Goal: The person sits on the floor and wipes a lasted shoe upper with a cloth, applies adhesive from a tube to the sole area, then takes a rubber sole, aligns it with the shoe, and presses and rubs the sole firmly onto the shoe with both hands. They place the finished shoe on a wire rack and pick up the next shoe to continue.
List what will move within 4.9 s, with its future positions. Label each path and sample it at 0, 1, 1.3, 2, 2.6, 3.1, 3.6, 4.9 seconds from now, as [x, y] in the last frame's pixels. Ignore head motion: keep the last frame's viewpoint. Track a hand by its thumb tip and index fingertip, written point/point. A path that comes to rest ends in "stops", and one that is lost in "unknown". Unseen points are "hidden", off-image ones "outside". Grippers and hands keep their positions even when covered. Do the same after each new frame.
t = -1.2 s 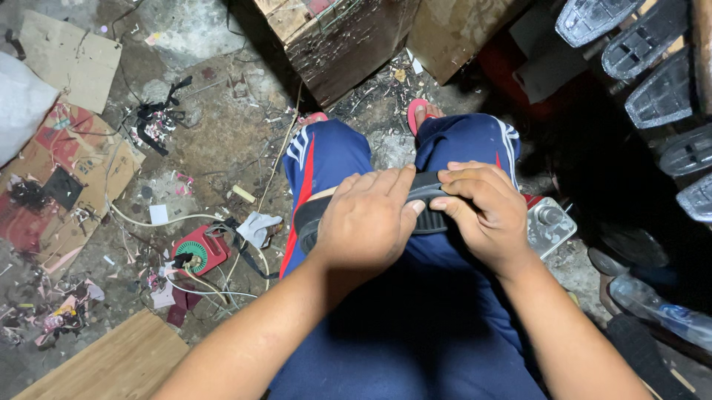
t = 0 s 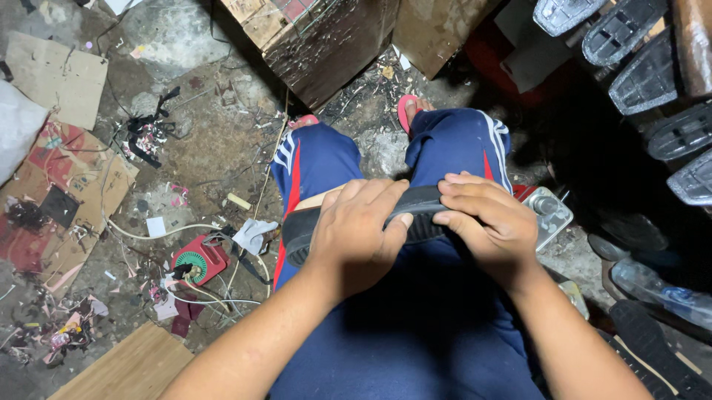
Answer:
black shoe on a wooden last with rubber sole: [385, 220] [390, 225] [390, 224] [408, 268] [409, 275] [407, 273] [401, 257] [426, 267]
left hand: [407, 219]/[404, 183] [420, 221]/[404, 195] [438, 236]/[413, 203] [450, 296]/[450, 245] [445, 291]/[440, 258] [439, 304]/[425, 246] [420, 294]/[399, 228] [418, 302]/[403, 225]
right hand: [436, 216]/[445, 198] [449, 222]/[460, 206] [448, 223]/[463, 204] [474, 279]/[485, 268] [477, 292]/[497, 264] [469, 286]/[501, 255] [452, 263]/[462, 234] [441, 291]/[453, 236]

